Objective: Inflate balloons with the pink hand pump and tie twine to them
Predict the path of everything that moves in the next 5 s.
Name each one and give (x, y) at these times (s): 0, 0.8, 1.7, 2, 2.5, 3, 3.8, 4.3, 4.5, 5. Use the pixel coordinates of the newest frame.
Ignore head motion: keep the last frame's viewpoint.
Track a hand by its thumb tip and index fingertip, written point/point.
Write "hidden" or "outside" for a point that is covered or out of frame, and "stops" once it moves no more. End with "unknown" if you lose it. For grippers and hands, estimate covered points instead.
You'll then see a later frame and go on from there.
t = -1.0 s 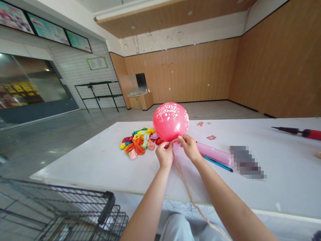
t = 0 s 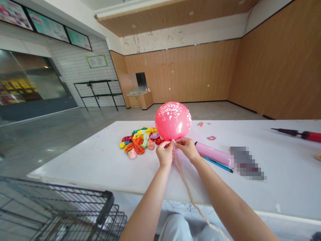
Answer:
inflated pink Happy Birthday balloon: (173, 121) (171, 121) (168, 121) (167, 119) (175, 118) (171, 121) (175, 121) (180, 120) (174, 121) (181, 120)
right hand: (173, 143)/(174, 143) (170, 135)/(169, 138) (170, 147)/(168, 145) (171, 146)/(169, 144) (170, 148)/(168, 145) (172, 145)/(173, 146) (173, 146)/(173, 149) (177, 139)/(178, 144) (176, 140)/(176, 144) (176, 144)/(177, 141)

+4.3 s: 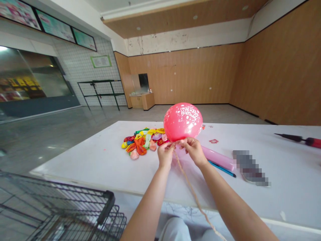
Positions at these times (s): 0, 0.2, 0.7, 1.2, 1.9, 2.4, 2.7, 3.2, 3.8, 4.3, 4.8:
inflated pink Happy Birthday balloon: (183, 122) (177, 123) (184, 122) (176, 123) (177, 123) (181, 122) (178, 123) (175, 123) (175, 123) (174, 123) (172, 123)

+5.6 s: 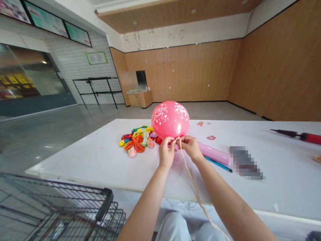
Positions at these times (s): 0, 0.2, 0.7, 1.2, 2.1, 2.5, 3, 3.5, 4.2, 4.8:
left hand: (176, 141)/(176, 140) (177, 143)/(177, 139) (176, 141)/(175, 142) (176, 140)/(175, 140) (180, 142)/(179, 141) (180, 143)/(178, 143) (181, 144)/(178, 142) (179, 145)/(179, 143) (177, 143)/(179, 141) (175, 140)/(175, 141)

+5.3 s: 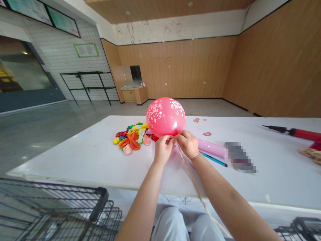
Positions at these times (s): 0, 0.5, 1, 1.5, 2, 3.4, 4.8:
left hand: (173, 139)/(174, 139) (171, 139)/(172, 139) (169, 138)/(170, 139) (169, 137)/(170, 138) (171, 138)/(173, 135) (167, 138)/(168, 138) (165, 137)/(166, 136)

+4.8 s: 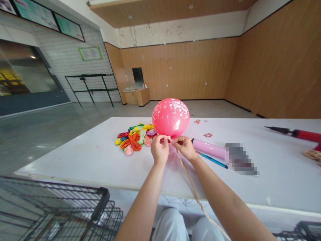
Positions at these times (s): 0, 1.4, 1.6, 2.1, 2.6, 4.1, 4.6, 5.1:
inflated pink Happy Birthday balloon: (171, 118) (177, 117) (179, 117) (183, 118) (185, 120) (176, 118) stops
length of beige twine: (194, 191) (188, 191) (187, 190) (194, 198) (192, 197) (191, 190) (189, 190) (192, 196)
blue pen-shaped craft knife: (213, 160) (213, 160) (213, 160) (208, 158) (198, 155) (186, 146) (184, 142) (201, 155)
left hand: (165, 138)/(167, 137) (177, 142)/(175, 142) (175, 141)/(173, 141) (174, 140)/(172, 142) (173, 139)/(172, 138) (176, 140)/(177, 142) (174, 138)/(174, 137) (174, 139)/(174, 138)
right hand: (171, 143)/(173, 146) (178, 136)/(179, 138) (180, 133)/(181, 136) (209, 152)/(207, 154) (203, 157)/(202, 159) (182, 145)/(179, 145) (186, 142)/(184, 147) (201, 155)/(201, 158)

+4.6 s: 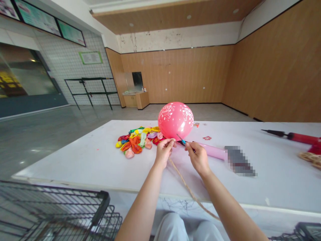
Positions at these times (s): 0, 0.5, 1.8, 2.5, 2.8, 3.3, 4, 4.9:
inflated pink Happy Birthday balloon: (176, 121) (178, 122) (175, 122) (178, 121) (178, 122) (170, 123) (159, 126) (151, 127)
length of beige twine: (191, 192) (194, 198) (190, 193) (186, 188) (190, 205) hidden outside outside
blue pen-shaped craft knife: (186, 144) (201, 157) (222, 165) stops
right hand: (187, 144)/(185, 149) (201, 157)/(201, 160) (176, 144)/(174, 146) (168, 170)/(173, 173) (178, 179)/(176, 189) (171, 127)/(160, 151) (181, 220)/(176, 226) (185, 238)/(178, 237)

